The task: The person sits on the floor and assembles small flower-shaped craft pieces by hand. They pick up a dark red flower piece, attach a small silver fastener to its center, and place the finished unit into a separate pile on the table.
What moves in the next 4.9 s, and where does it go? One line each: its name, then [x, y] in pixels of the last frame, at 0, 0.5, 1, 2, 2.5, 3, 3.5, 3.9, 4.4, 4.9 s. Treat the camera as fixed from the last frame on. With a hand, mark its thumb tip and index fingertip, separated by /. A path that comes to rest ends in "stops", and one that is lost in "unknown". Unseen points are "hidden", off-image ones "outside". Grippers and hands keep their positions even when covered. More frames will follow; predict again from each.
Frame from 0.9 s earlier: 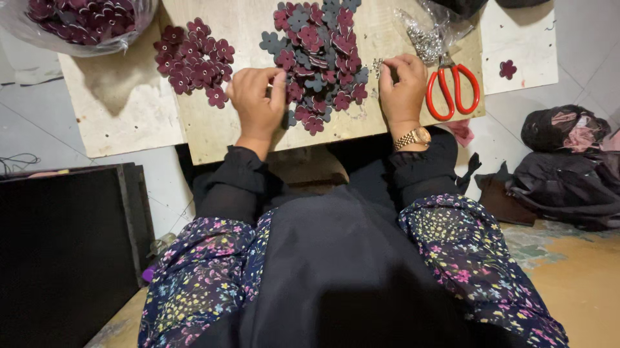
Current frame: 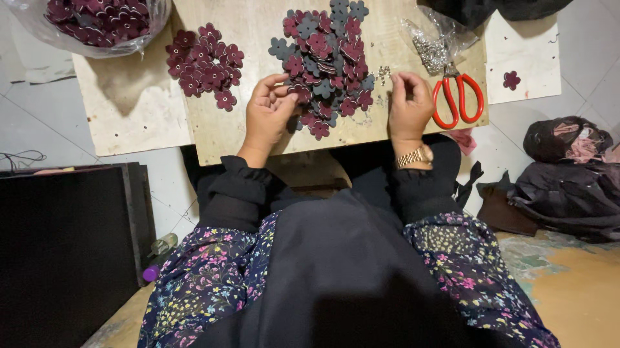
dark red flower piece: [299, 94] [312, 99] [321, 105] [324, 116] [234, 93] [228, 94] [222, 95] stops
dark red flower piece: hidden hidden [301, 96] [301, 96] [301, 96] [301, 96] [301, 96] [287, 92] [317, 107] [318, 110]
small silver fastener: [395, 74] [314, 104] [320, 109] hidden hidden hidden hidden hidden hidden hidden
small silver fastener: hidden hidden hidden hidden hidden hidden [387, 81] [370, 90] [318, 111] [320, 114]
left hand: [293, 98]/[286, 81] [306, 106]/[308, 93] [313, 111]/[319, 106] [314, 126]/[321, 118] [234, 96]/[234, 91] [247, 97]/[242, 86] [286, 99]/[281, 98] [285, 101]/[278, 87] [311, 115]/[317, 110] [314, 119]/[320, 113]
right hand: [395, 78]/[399, 75] [319, 110]/[321, 103] [323, 118]/[325, 110] [329, 121]/[333, 110] [386, 87]/[391, 79] [383, 83]/[386, 82] [390, 83]/[394, 83] [371, 93]/[370, 88] [325, 118]/[322, 109] [325, 120]/[327, 115]

